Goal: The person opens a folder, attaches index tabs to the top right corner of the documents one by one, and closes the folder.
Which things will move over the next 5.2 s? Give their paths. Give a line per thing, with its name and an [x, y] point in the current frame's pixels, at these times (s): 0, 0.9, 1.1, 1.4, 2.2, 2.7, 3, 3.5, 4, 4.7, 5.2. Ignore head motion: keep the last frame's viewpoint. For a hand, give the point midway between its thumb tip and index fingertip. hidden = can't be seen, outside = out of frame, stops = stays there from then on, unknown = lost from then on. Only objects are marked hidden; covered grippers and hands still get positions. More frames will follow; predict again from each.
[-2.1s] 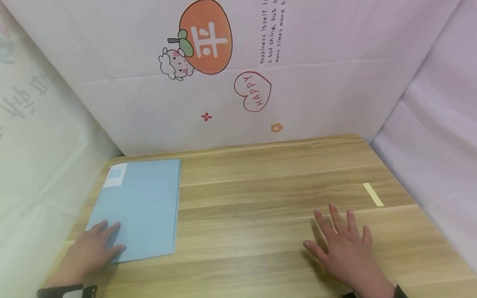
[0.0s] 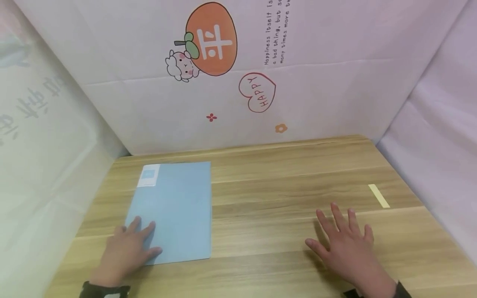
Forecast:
light blue folder: [171, 211] [191, 213] [197, 213] [206, 213] [227, 212] [237, 208] [241, 204] [243, 198] stops
left hand: [162, 238] [183, 240] [188, 241] [197, 241] [220, 242] [230, 236] [234, 231] [236, 224] [235, 220] [232, 218] [232, 225]

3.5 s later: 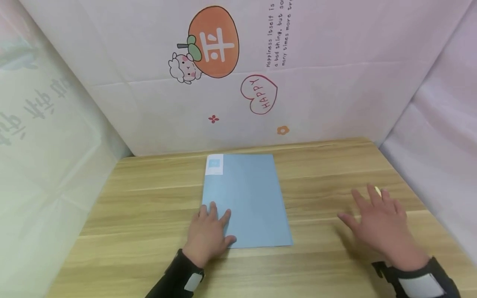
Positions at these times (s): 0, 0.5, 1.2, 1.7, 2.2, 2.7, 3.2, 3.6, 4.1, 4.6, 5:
light blue folder: [244, 199] [243, 197] [243, 197] [243, 197] [243, 197] [243, 197] [243, 197] [246, 196] [253, 196] stops
yellow index tab pad: [378, 191] [378, 191] [382, 195] [382, 201] [381, 210] [375, 217] [367, 226] [363, 230] [361, 229] [359, 231] hidden
left hand: [237, 225] [236, 221] [233, 219] [233, 226] [233, 226] [233, 227] [233, 227] [237, 228] [245, 227] [249, 231] [244, 238]
right hand: [351, 202] [382, 203] [381, 209] [390, 213] [392, 214] [387, 216] [376, 229] [371, 233] [371, 236] [370, 230] [348, 230]

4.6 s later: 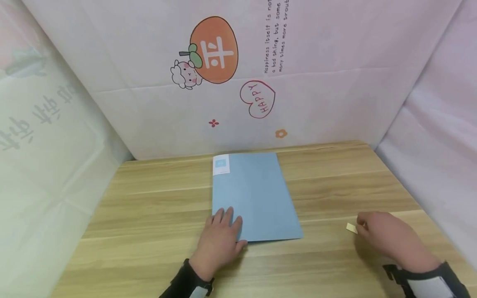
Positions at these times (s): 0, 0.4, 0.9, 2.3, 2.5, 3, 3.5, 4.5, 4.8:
light blue folder: [252, 196] [252, 197] [252, 196] [243, 196] [236, 198] [216, 197] stops
yellow index tab pad: [353, 228] hidden hidden [364, 233] stops
left hand: [248, 231] [244, 238] [241, 240] [222, 225] [213, 222] [183, 238] [180, 211] [222, 209] [232, 204]
right hand: [365, 229] [344, 229] [333, 230] [287, 225] stops

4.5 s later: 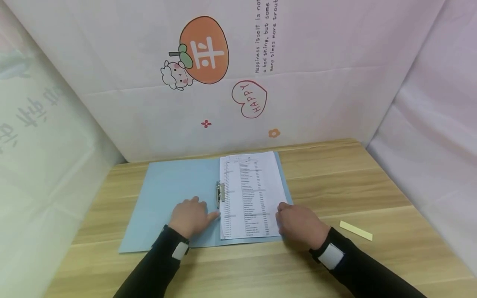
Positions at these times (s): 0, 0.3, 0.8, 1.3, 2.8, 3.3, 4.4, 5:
yellow index tab pad: [356, 230] [356, 230] [356, 230] [356, 230] [356, 230] [356, 230] [352, 230] [343, 228]
left hand: [216, 210] [226, 205] [239, 214] [241, 216] [246, 230] stops
right hand: [285, 226] [284, 225] [284, 224] [284, 223] [282, 220] [284, 219] [366, 236] [358, 232]

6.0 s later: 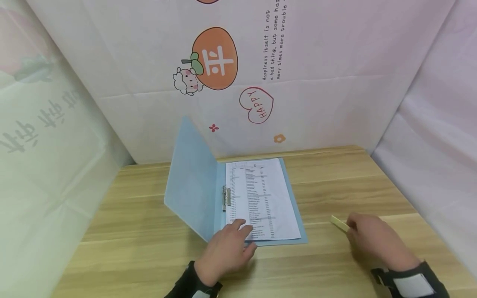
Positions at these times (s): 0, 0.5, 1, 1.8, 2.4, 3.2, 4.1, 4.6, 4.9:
yellow index tab pad: [341, 224] [326, 210] [296, 221] [268, 242] [268, 240] [265, 237] [258, 235] [299, 246] [321, 259]
single yellow index tab: hidden hidden hidden hidden hidden hidden [285, 228] [309, 217] [315, 217]
left hand: [258, 237] [265, 237] [268, 235] [275, 238] [275, 239] [272, 239] [261, 226] [295, 250] [314, 262]
right hand: [354, 231] [337, 216] [306, 222] [277, 240] [277, 242] [277, 241] [297, 233] [319, 221] [326, 224]

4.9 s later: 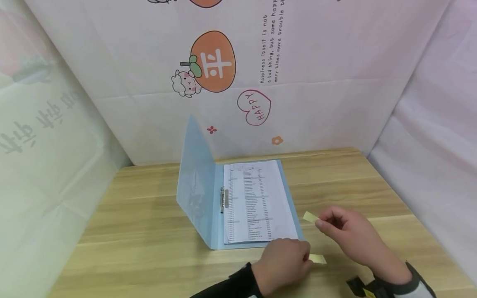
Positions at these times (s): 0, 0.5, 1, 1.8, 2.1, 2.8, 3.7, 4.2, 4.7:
light blue folder: [232, 197] [232, 197] [232, 197] [232, 197] [232, 197] [232, 197] [212, 206] stops
yellow index tab pad: [317, 258] [332, 264] [345, 261] [350, 255] [339, 262] stops
single yellow index tab: [312, 218] [312, 218] [312, 217] [320, 213] [343, 188] [315, 175] [260, 191] [262, 200] [263, 185]
left hand: [311, 263] [327, 280] [338, 281] [342, 277] [327, 223] [257, 189] [248, 190] [244, 181] [250, 175]
right hand: [322, 224] [322, 224] [323, 223] [331, 217] [352, 195] [324, 180] [271, 192] [272, 199] [273, 184]

